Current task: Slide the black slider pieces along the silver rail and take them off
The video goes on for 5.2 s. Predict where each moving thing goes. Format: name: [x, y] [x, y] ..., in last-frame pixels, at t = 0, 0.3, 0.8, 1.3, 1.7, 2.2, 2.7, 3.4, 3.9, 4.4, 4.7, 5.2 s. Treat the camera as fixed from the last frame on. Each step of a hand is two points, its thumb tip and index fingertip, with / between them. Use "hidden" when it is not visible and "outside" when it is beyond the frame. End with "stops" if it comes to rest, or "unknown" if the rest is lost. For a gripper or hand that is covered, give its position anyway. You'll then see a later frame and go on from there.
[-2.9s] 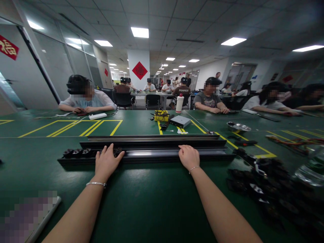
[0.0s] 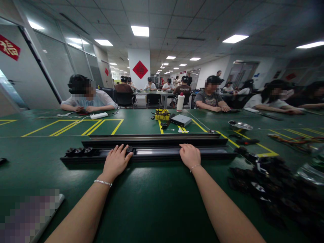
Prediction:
black slider with wheel: [130, 150] [131, 150] [131, 149] [133, 150] [133, 150] [134, 149] [137, 149] [138, 150] [138, 150] [138, 150] [138, 150] [142, 150]
left hand: [131, 154]/[127, 146] [132, 154]/[128, 146] [132, 154]/[128, 146] [134, 155]/[130, 146] [135, 154]/[130, 146] [135, 155]/[131, 146] [138, 156]/[133, 147] [139, 157]/[135, 147] [140, 158]/[134, 148] [140, 159]/[135, 148] [141, 159]/[135, 148] [144, 160]/[139, 148]

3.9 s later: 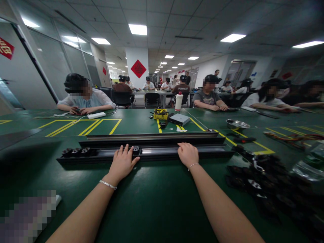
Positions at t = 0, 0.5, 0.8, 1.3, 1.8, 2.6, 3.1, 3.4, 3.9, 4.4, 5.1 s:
black slider with wheel: [136, 149] [136, 149] [136, 149] [141, 149] [140, 149] [142, 149] [142, 149] [146, 149] [150, 149] [149, 149] [153, 148]
left hand: [138, 158]/[132, 147] [138, 158]/[133, 148] [139, 159]/[133, 148] [142, 160]/[137, 148] [142, 160]/[137, 148] [141, 160]/[139, 148] [141, 161]/[140, 151] [143, 161]/[143, 151] [144, 164]/[146, 151] [145, 164]/[145, 152] [143, 163]/[144, 154]
right hand: [181, 147]/[178, 145] [181, 148]/[178, 145] [181, 147]/[178, 145] [181, 148]/[178, 145] [181, 148]/[178, 145] [181, 147]/[178, 145] [180, 147]/[178, 145] [181, 147]/[177, 145] [176, 148]/[173, 144] [148, 164]/[146, 152] [153, 164]/[149, 152]

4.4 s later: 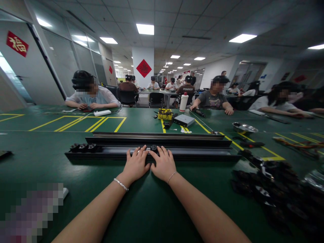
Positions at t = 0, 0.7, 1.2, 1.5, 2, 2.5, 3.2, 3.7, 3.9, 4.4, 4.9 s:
black slider with wheel: [153, 148] [157, 148] [157, 148] [158, 149] [160, 148] [162, 148] [167, 148] [168, 148] [169, 148] [172, 149] [175, 149]
right hand: [152, 163]/[150, 152] [157, 164]/[154, 152] [153, 164]/[153, 152] [154, 164]/[154, 152] [157, 165]/[155, 152] [158, 165]/[157, 152] [164, 161]/[163, 153] [166, 162]/[164, 153] [167, 162]/[165, 154] [169, 161]/[168, 154] [171, 161]/[171, 154]

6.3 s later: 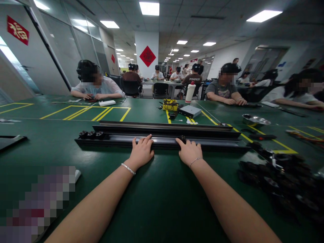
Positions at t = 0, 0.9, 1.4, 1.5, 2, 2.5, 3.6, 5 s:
black slider with wheel: [182, 139] [183, 139] [186, 139] [186, 138] [186, 139] [190, 139] [191, 138] hidden
right hand: [181, 149]/[177, 139] [181, 150]/[178, 138] [183, 150]/[180, 139] [184, 150]/[180, 139] [185, 149]/[180, 139] [188, 148]/[184, 139] [188, 139]/[191, 136] [212, 140]/[216, 131]

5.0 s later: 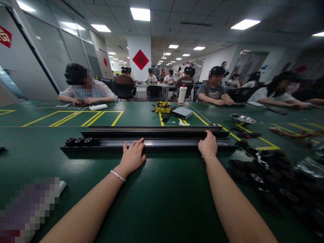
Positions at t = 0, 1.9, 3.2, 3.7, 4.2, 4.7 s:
black slider with wheel: [88, 142] [88, 142] [88, 142] [88, 142] [97, 142] [104, 142]
left hand: [144, 154]/[146, 146] [143, 154]/[145, 146] [144, 154]/[146, 145] [115, 140]/[108, 134] [106, 143]/[101, 137] [109, 141]/[103, 139]
right hand: [203, 140]/[206, 132] [229, 139]/[232, 136] unknown

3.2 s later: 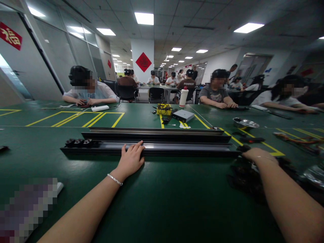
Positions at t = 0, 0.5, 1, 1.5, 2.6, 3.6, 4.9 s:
black slider with wheel: [88, 142] [88, 142] [96, 143] [103, 144] [122, 144] [130, 144] [142, 144]
left hand: [143, 157]/[145, 148] [115, 142]/[108, 135] [105, 144]/[100, 139] [108, 143]/[102, 141] [127, 148]/[121, 139] [136, 152]/[128, 139] [144, 155]/[139, 143]

